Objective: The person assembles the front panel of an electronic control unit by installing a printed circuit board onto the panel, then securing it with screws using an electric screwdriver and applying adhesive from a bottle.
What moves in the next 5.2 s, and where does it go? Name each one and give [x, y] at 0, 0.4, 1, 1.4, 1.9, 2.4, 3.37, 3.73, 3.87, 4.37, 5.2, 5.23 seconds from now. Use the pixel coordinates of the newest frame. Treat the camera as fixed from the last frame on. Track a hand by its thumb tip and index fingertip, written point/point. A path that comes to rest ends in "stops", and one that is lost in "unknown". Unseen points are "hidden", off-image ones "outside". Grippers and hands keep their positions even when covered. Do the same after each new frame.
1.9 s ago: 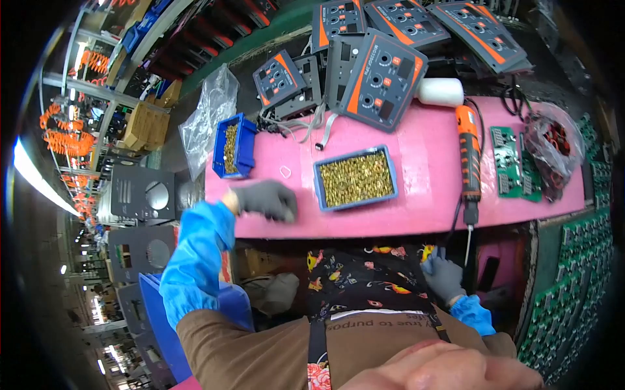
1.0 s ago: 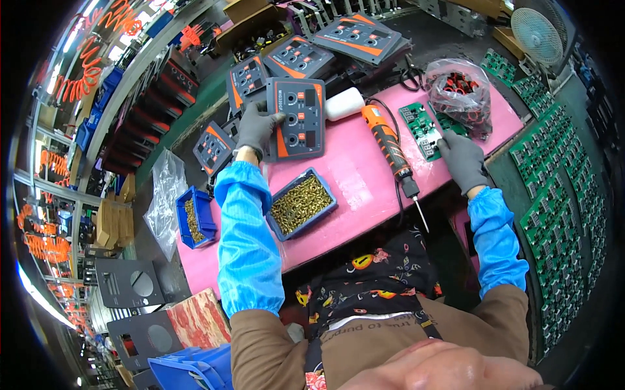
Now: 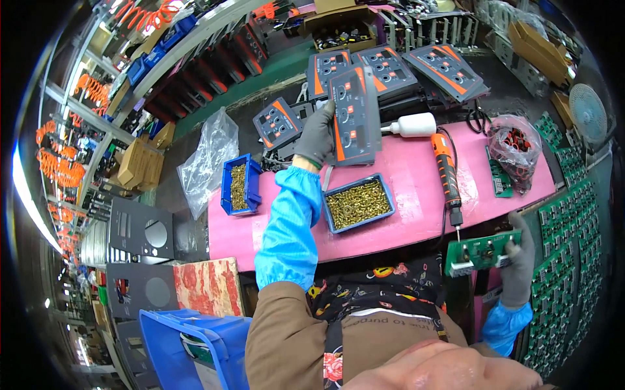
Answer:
gray and orange front panel: [354, 115] [391, 214] [382, 207] [387, 221] [388, 220] [389, 222] [367, 217] [370, 229] [369, 228] [359, 246] [350, 239] [347, 237]
green circuit board: [482, 252] [439, 205] hidden hidden hidden hidden [370, 210] [371, 222] [371, 223] [360, 241] [343, 235] [340, 232]
left hand: [328, 100]/[343, 99] [381, 186]/[391, 185] [364, 191]/[367, 184] [372, 201]/[375, 196] [373, 203]/[373, 195] [375, 205]/[373, 195] [339, 225]/[334, 214] [337, 237]/[334, 221] [338, 235]/[333, 218] [326, 255]/[328, 240] [312, 250]/[313, 231] [309, 248]/[308, 229]
right hand: [511, 241]/[511, 215] [427, 180]/[416, 166] [410, 188]/[399, 187] [403, 206]/[397, 188] [420, 203]/[408, 197] [425, 194]/[407, 188] [401, 195]/[407, 190] [401, 208]/[406, 205] [402, 209]/[407, 206] [395, 227]/[400, 220] [414, 235]/[413, 225] [412, 246]/[412, 235]

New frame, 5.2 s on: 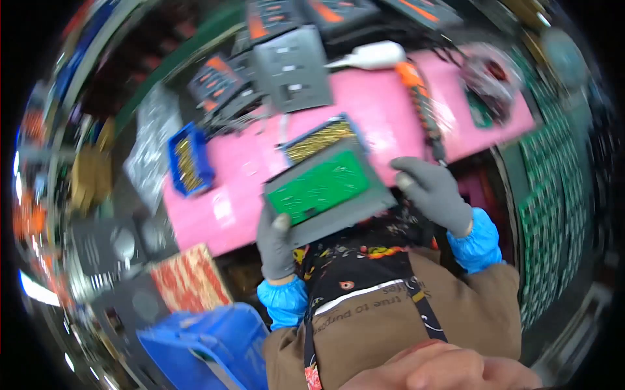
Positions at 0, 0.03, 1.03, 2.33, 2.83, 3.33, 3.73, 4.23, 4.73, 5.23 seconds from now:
gray and orange front panel: [326, 192] [324, 189] [317, 168] [327, 183] [327, 186] [418, 170] [442, 162] [450, 164] [452, 165] [445, 164]
green circuit board: [317, 187] [315, 184] [306, 159] [328, 179] [326, 181] [428, 161] [449, 156] [457, 159] [458, 159] [452, 159]
left hand: [286, 215]/[282, 190] [282, 213]/[276, 189] [265, 193]/[267, 176] [302, 196]/[299, 179] [303, 200]/[301, 184] [257, 181]/[287, 159] [286, 121]/[302, 122] [299, 99]/[306, 112] [294, 94]/[303, 107] [297, 96]/[306, 105]
right hand: [402, 178]/[398, 165] [401, 190]/[397, 177] [428, 256]/[429, 251] [390, 117]/[384, 106] [385, 131]/[381, 117] [469, 171]/[455, 149] [484, 171]/[473, 152] [487, 176]/[476, 156] [486, 176]/[475, 158] [481, 176]/[471, 159]

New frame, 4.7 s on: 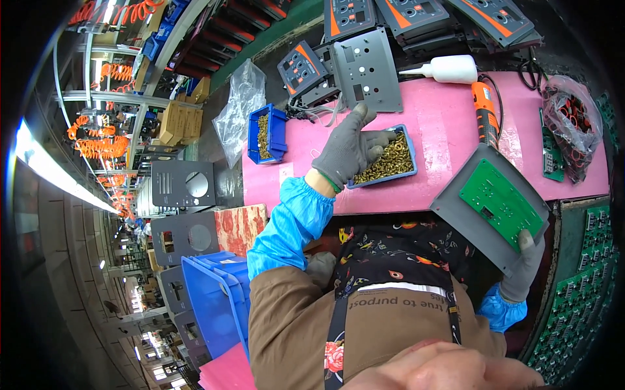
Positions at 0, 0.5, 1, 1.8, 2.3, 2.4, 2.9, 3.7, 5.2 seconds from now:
gray and orange front panel: [491, 209] [487, 205] [471, 191] [378, 161] stops
green circuit board: [500, 205] [496, 202] [479, 186] [377, 152] stops
orange electric screwdriver: [486, 123] [486, 123] [486, 123] [486, 123] [485, 117] [495, 118] hidden hidden [538, 117]
left hand: [356, 101]/[372, 111] [358, 103]/[374, 110] [334, 139]/[350, 136] [349, 167]/[351, 170] [269, 133]/[266, 125] [278, 123]/[276, 113] [282, 111]/[282, 108] [299, 96]/[313, 101] [384, 148]/[396, 166]
right hand: [528, 233]/[527, 208] [524, 231]/[524, 207] [512, 210]/[510, 184] [413, 146]/[421, 131] [485, 125]/[494, 104] [486, 128]/[494, 103] [479, 114]/[484, 99] [463, 74]/[469, 78] [520, 77]/[516, 80]

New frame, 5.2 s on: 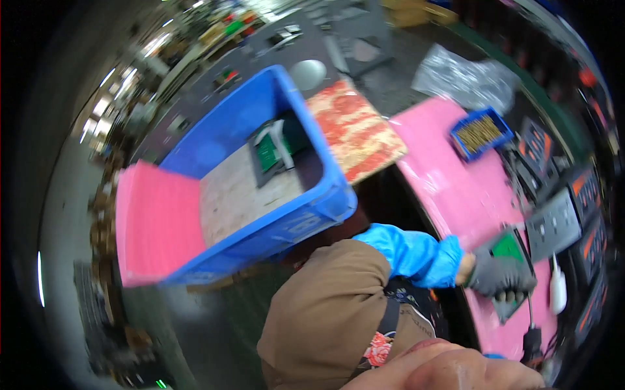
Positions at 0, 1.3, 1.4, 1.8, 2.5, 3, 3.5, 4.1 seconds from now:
orange electric screwdriver: [532, 349] [540, 386] [540, 387] [538, 385] [588, 316] [596, 289] hidden [566, 358]
left hand: [534, 285]/[522, 297] [532, 263]/[518, 284] [534, 264]/[517, 287] [535, 268]/[519, 287] [529, 248]/[527, 252] [529, 250]/[528, 254] [533, 247]/[532, 254] [537, 242]/[528, 260]
right hand: [554, 326]/[550, 321] outside/[547, 379] unknown

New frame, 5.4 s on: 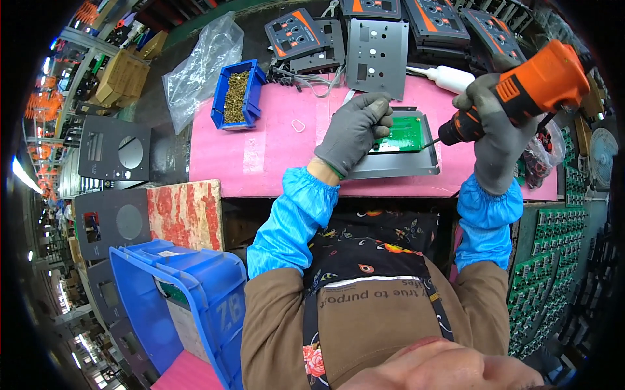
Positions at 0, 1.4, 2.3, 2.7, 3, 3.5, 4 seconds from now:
orange electric screwdriver: [516, 97] [510, 138] [286, 55] [273, 38] [270, 68] [504, 157] [483, 163]
left hand: [381, 98]/[390, 100] [340, 90]/[362, 100] [390, 137]/[402, 131] [389, 127]/[400, 128] [389, 125]/[401, 127] [344, 115]/[372, 124] [311, 105]/[332, 106]
right hand: [481, 93]/[485, 74] [506, 90]/[505, 39] [351, 41]/[361, 8] [316, 44]/[325, 36] [330, 55]/[337, 41] [530, 148]/[506, 92] [501, 149]/[484, 89]

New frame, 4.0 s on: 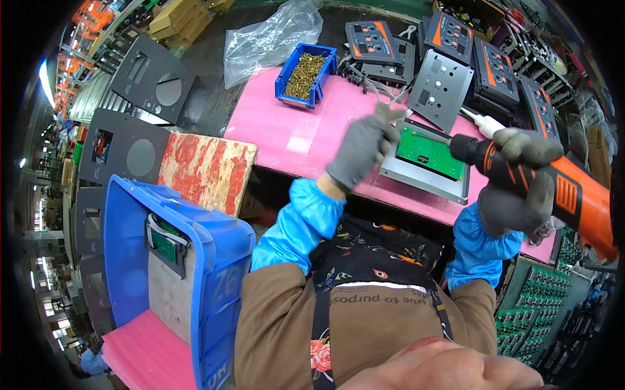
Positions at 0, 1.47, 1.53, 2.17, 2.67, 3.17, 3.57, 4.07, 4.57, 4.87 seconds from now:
orange electric screwdriver: [537, 183] [464, 92] [472, 96] [502, 170] [487, 183] stops
left hand: [386, 108]/[398, 116] [404, 173]/[409, 136] [403, 174]/[408, 136] [363, 70]/[364, 70] [472, 112]/[482, 104] [430, 123]/[434, 91] [413, 181]/[441, 135] [416, 181]/[432, 139] stops
right hand: [540, 184]/[538, 142] [421, 113]/[431, 68] [429, 114]/[441, 73] [494, 176]/[506, 158] [482, 102]/[471, 85] [474, 108]/[465, 93] [441, 167]/[441, 160] [431, 162]/[431, 157] [433, 169]/[435, 164] [435, 169]/[436, 164]

